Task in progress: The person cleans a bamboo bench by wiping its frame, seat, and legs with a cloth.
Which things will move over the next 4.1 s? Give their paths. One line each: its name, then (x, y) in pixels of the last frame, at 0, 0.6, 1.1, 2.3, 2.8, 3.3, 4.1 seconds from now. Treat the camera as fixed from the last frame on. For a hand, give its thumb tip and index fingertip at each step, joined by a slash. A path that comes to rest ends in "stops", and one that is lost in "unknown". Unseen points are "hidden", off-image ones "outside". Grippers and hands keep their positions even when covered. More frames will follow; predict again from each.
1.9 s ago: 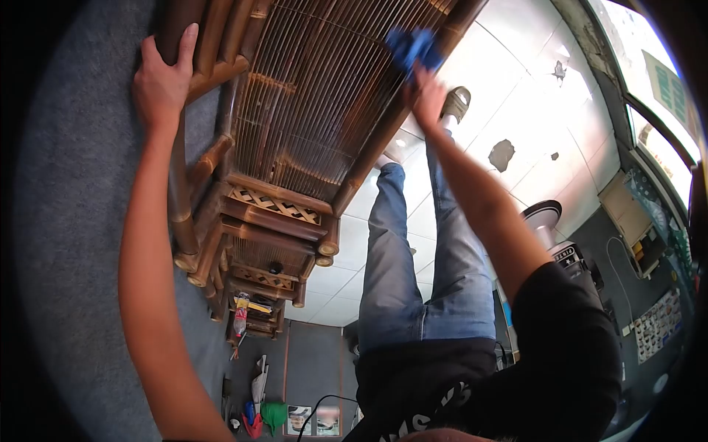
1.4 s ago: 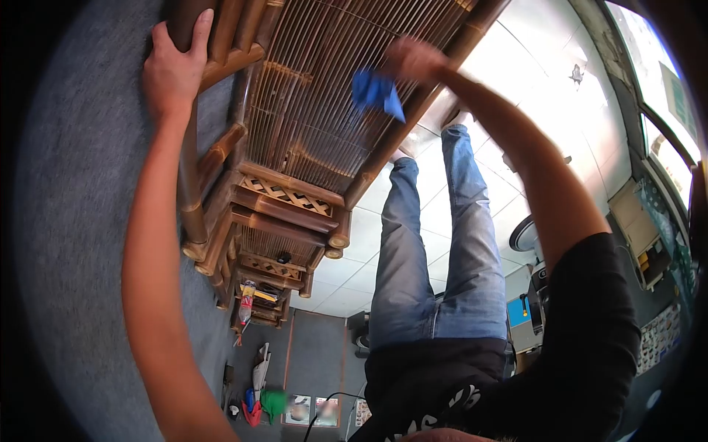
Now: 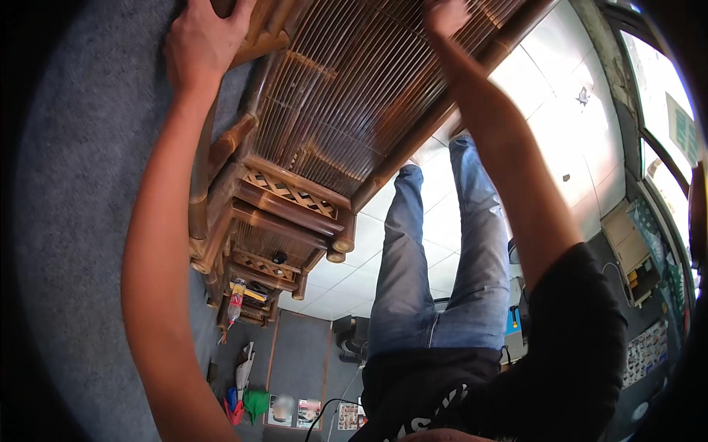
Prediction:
blue cleaning cloth: hidden (325, 119) (349, 4) (430, 26) (370, 194) (537, 26) (383, 173)
right hand: outside (336, 101)/(323, 91) (345, 10)/outside (420, 61)/(441, 38) (382, 189)/(368, 182) (563, 29)/(558, 17) (393, 162)/(387, 159)

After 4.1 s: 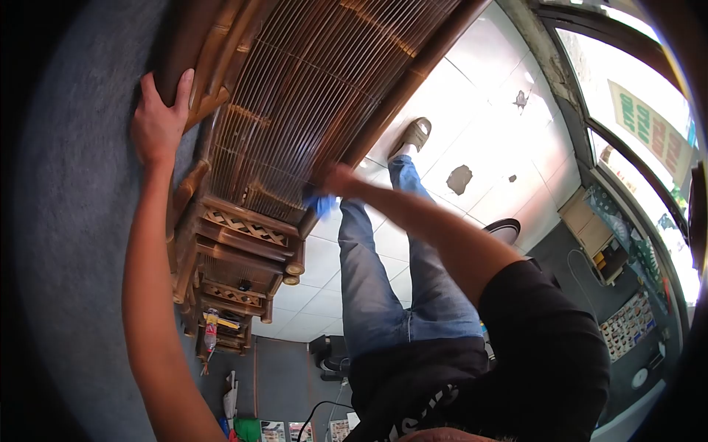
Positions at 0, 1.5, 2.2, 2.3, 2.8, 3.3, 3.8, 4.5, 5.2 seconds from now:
blue cleaning cloth: (320, 202) (368, 85) (357, 146) (353, 155) (495, 44) outside (324, 72) outside (404, 52)
right hand: (327, 192)/(322, 190) (387, 68)/(388, 86) (362, 151)/(364, 148) (361, 156)/(363, 155) (499, 36)/(484, 40) outside (351, 94)/(321, 93) outside (430, 49)/(416, 44)

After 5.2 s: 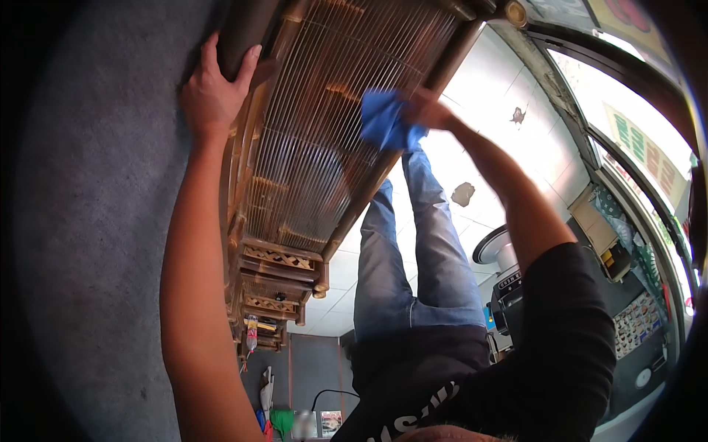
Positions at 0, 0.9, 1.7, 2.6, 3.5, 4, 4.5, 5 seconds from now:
blue cleaning cloth: (389, 120) (361, 168) (418, 59) (401, 22) (402, 20) (317, 127) (382, 22) (294, 120)
right hand: (412, 114)/(399, 110) (371, 179)/(373, 165) (388, 91)/(388, 65) (419, 17)/(420, 7) (420, 23)/(415, 12) (331, 168)/(316, 159) (416, 16)/(417, 9) (322, 147)/(310, 147)

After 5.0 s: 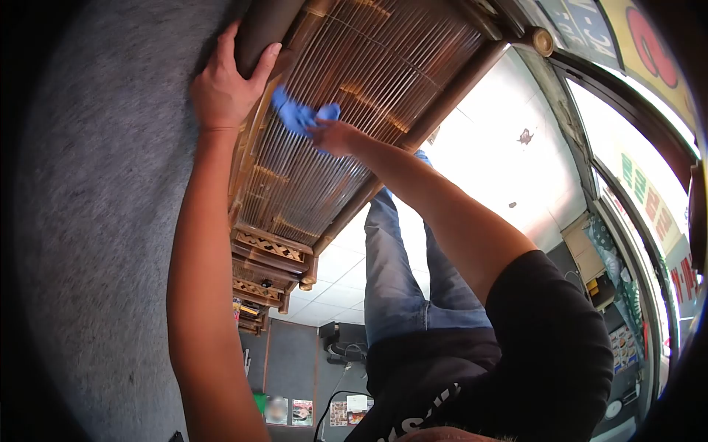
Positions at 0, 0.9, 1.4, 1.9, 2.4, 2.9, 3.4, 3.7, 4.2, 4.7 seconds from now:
blue cleaning cloth: (303, 115) (308, 72) (373, 6) (458, 28) outside (537, 58) outside outside (546, 21) (530, 23)
right hand: (328, 146)/(316, 144) (310, 118)/(297, 102) (407, 6)/outside (484, 48)/(486, 39) (433, 6)/outside (567, 43)/(554, 35) outside (488, 1)/outside (562, 30)/(565, 24) (547, 18)/(546, 26)

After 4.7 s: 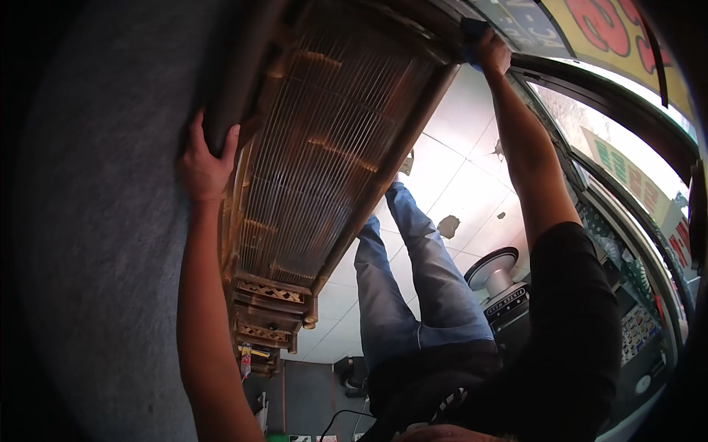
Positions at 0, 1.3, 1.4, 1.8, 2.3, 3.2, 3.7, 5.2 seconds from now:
blue cleaning cloth: (473, 39) (474, 61) (473, 66) (461, 52) (466, 61) (445, 33) (431, 1) (399, 23)
left hand: (233, 125)/(203, 107) (234, 126)/(203, 107) (235, 127)/(204, 107) (235, 127)/(202, 108) (233, 127)/(202, 111) (232, 129)/(199, 112) (233, 127)/(201, 107) (201, 178)/(171, 168)
right hand: (487, 29)/(490, 37) (478, 67)/(480, 55) (485, 69)/(486, 59) (473, 40)/(481, 36) (468, 35)/(472, 41) (432, 7)/(438, 15) outside (408, 31)/(407, 32)

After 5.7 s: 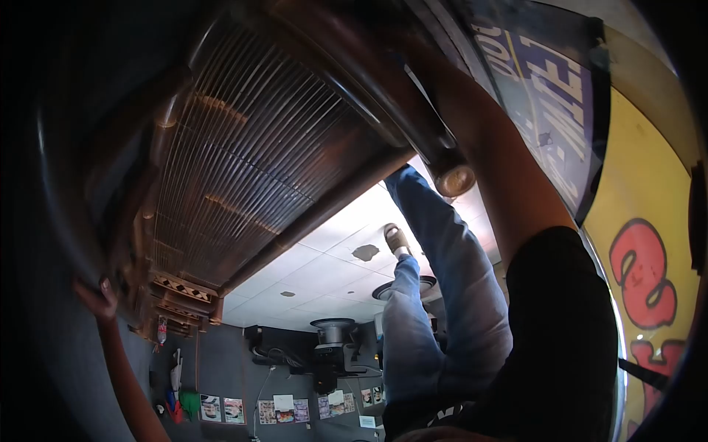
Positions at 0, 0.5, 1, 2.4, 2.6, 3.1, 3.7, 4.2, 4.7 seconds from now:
blue cleaning cloth: (414, 69) (481, 143) (462, 359) (449, 363) (448, 358) (450, 360) outside outside outside
left hand: (101, 278)/(74, 266) (108, 255)/(78, 241) (331, 400)/(321, 387) outside outside outside outside outside outside
right hand: (367, 28)/(369, 23) (502, 173)/(506, 167) (467, 354)/(472, 351) (458, 368)/(462, 362) (458, 364)/(462, 358) (460, 367)/(463, 360) outside outside outside

